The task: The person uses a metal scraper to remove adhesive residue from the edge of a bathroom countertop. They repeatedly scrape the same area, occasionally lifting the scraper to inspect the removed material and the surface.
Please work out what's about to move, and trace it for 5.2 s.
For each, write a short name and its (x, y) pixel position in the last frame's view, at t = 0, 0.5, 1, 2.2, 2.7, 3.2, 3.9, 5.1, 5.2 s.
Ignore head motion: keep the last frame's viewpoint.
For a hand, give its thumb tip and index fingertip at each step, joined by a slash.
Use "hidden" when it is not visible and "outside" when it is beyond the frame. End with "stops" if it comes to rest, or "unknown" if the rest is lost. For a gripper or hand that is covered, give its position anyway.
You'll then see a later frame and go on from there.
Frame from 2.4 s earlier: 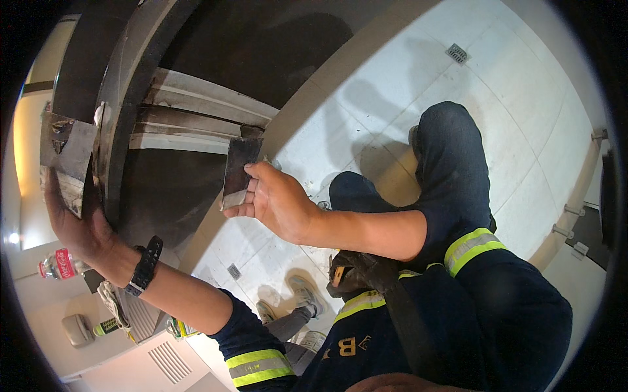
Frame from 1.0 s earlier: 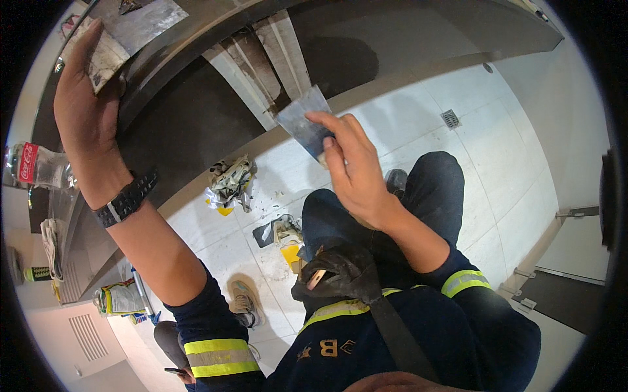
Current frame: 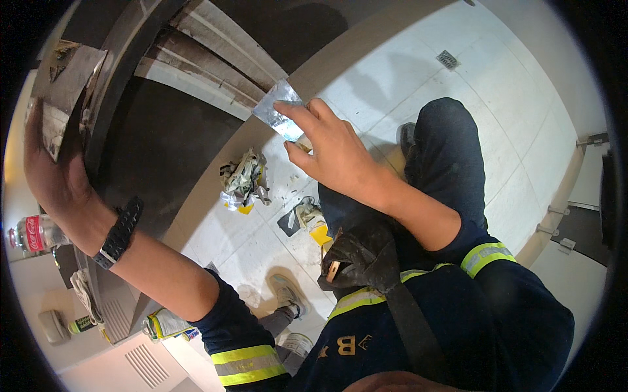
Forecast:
small metal scraper: (283, 115) (344, 98) (328, 139) (324, 107) (291, 114) (277, 118) (349, 91) (356, 96) (369, 78)
wide putty scraper with taped handle: (67, 93) (76, 152) (172, 211) (64, 92) (62, 99) (61, 101) (295, 151) (238, 153) (261, 151)
left hand: (49, 114)/(45, 97) (59, 194)/(56, 165) (137, 235)/(136, 201) (38, 113)/(41, 90) (54, 106)/(48, 89) (60, 106)/(45, 96) (258, 174)/(258, 148) (204, 187)/(207, 155) (217, 181)/(220, 147)
right hand: (294, 147)/(286, 109) (375, 132)/(334, 84) (343, 150)/(321, 141) (327, 113)/(322, 107) (307, 120)/(287, 112) (289, 129)/(271, 119) (371, 108)/(347, 93) (379, 96)/(370, 100) (387, 82)/(378, 92)

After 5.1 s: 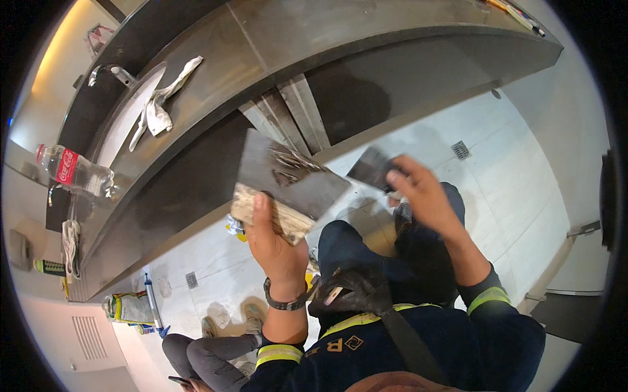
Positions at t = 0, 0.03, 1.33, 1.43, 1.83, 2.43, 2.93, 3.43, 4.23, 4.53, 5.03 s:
small metal scraper: (375, 171) (387, 160) (385, 176) (391, 168) (396, 182) (425, 139) (385, 162) (421, 136) (417, 150) (445, 58) outside
wide putty scraper with taped handle: (283, 186) (299, 191) (341, 208) (349, 222) (313, 195) (358, 199) (349, 179) (348, 193) (390, 110) (405, 39) (399, 2)
left hand: (252, 201)/(258, 179) (263, 200)/(270, 177) (338, 223)/(335, 196) (352, 225)/(350, 200) (292, 218)/(286, 198) (336, 208)/(347, 194) (325, 185)/(334, 160) (328, 203)/(335, 171) (361, 133)/(391, 127) (329, 175)/(370, 141) (291, 168)/(294, 162)
right hand: (391, 175)/(383, 177) (399, 166)/(391, 172) (402, 166)/(399, 164) (414, 156)/(407, 153) (413, 174)/(407, 174) (448, 145)/(440, 136) (417, 186)/(389, 174) (439, 144)/(429, 134) (440, 146)/(434, 141) (465, 56)/(457, 58) outside

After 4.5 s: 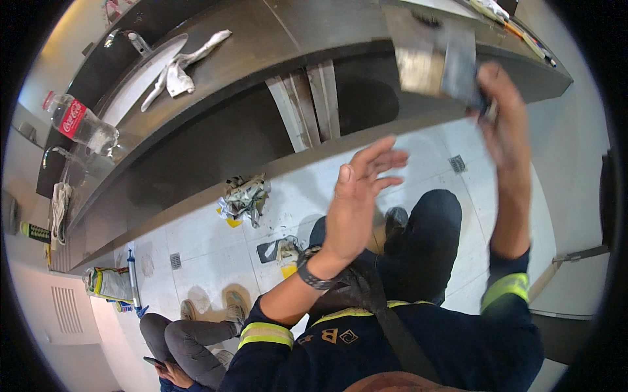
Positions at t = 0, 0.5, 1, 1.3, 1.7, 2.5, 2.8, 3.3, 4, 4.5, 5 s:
small metal scraper: (463, 74) (464, 16) (430, 120) (351, 142) (381, 153) (378, 153) stops
wide putty scraper with taped handle: (428, 51) (424, 17) (419, 20) stops
wide strip of masking tape: (290, 114) (290, 114) (290, 114) (290, 114) (290, 114) (290, 114) (290, 114) (290, 114) (295, 102) (294, 99) (293, 84)
left hand: (344, 164)/(384, 139) (298, 157)/(301, 151) (283, 168)/(287, 163) (270, 141)/(244, 111) (310, 123)/(266, 85) (268, 98)/(259, 88) (271, 92)/(267, 89) (277, 94)/(270, 88) (274, 91)/(270, 86) (273, 92)/(266, 87) (285, 102)/(282, 98)
right hand: (482, 75)/(473, 76) outside/(465, 1) (455, 118)/(450, 115) (370, 140)/(373, 135) (398, 148)/(398, 149) (389, 149)/(391, 151) stops

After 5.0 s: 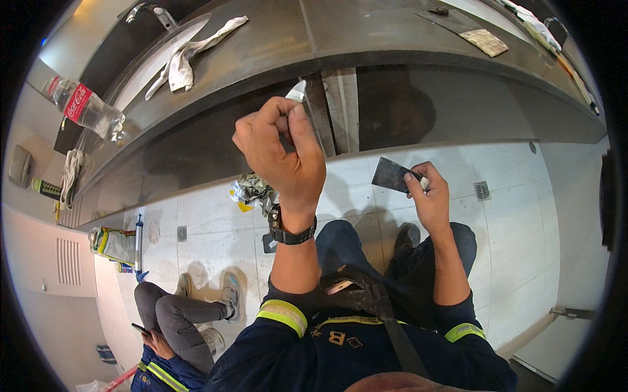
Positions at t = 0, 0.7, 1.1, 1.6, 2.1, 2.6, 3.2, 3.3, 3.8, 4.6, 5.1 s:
small metal scraper: (394, 176) (408, 168) (255, 153) (267, 124) (280, 117) (356, 134) (419, 137) (422, 136) (423, 134) (434, 140) (428, 138)
wide strip of masking tape: (299, 96) (314, 127) (314, 127) (314, 127) (314, 127) (314, 127) (322, 108) (323, 108) (316, 112) (304, 130) (310, 127)
left hand: (296, 109)/(293, 104) (293, 182)/(293, 180) (159, 176)/(138, 156) (225, 131)/(199, 105) (214, 138)/(192, 107) (225, 146)/(213, 127) (303, 94)/(295, 87) (304, 93)/(299, 88) (304, 115)/(304, 114) (288, 165)/(284, 149) (300, 133)/(294, 119)
right hand: (408, 175)/(410, 178) (418, 179)/(415, 171) (278, 180)/(266, 161) (285, 144)/(270, 130) (298, 135)/(290, 124) (373, 155)/(360, 140) (430, 150)/(423, 141) (431, 149)/(425, 140) (431, 148)/(427, 138) (440, 153)/(436, 140) (435, 151)/(432, 138)

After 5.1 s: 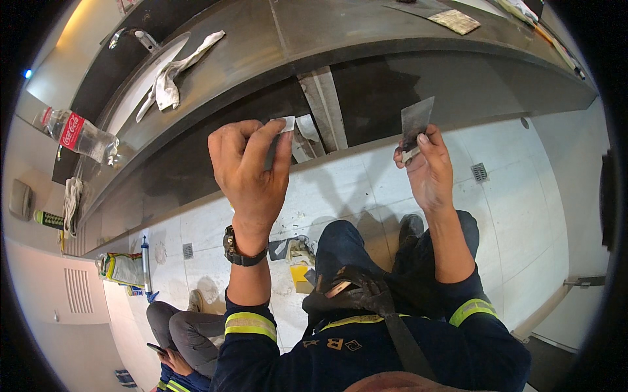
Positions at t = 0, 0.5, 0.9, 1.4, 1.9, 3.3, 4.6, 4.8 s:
small metal scraper: (415, 125) (415, 126) (414, 126) (417, 127) (419, 128) (426, 129) (409, 146) (389, 156)
wide strip of masking tape: (296, 129) (294, 132) (302, 130) (300, 132) (299, 153) (309, 189) hidden hidden
left hand: (288, 136)/(280, 123) (291, 146)/(288, 133) (296, 136)/(293, 119) (294, 140)/(293, 132) (299, 177)/(299, 169) (300, 230)/(302, 223) (231, 182)/(229, 183) (231, 179)/(226, 176)
right hand: (423, 137)/(419, 125) (423, 138)/(418, 127) (423, 139)/(418, 129) (425, 140)/(420, 130) (427, 140)/(421, 128) (431, 140)/(427, 130) (418, 155)/(416, 146) (407, 159)/(406, 152)

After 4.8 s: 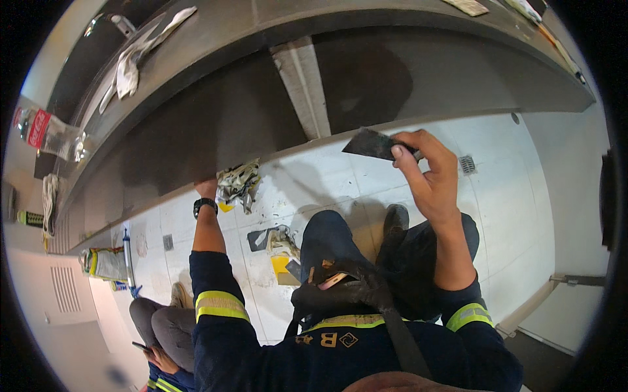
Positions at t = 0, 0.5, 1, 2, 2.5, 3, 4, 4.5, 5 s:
small metal scraper: (378, 145) (382, 97) (370, 136) (369, 140) (383, 136) (417, 120) (403, 129) (373, 139) (363, 143)
strip of masking tape: (307, 87) (307, 87) (307, 87) (307, 87) (307, 87) (310, 85) (312, 86) (313, 96) (300, 106)
left hand: (210, 168)/(205, 165) (217, 168)/(214, 167) (215, 166)/(209, 162) (208, 172)/(201, 164) (307, 191)/(311, 188) (317, 146)/(329, 145) (320, 143)/(327, 145) (321, 153)/(326, 156) (331, 162)/(338, 166)
right hand: (397, 149)/(396, 141) (412, 112)/(413, 97) (384, 146)/(386, 139) (382, 152)/(383, 147) (397, 148)/(396, 140) (426, 129)/(425, 119) (413, 139)/(414, 129) (380, 149)/(387, 144) (368, 153)/(376, 151)

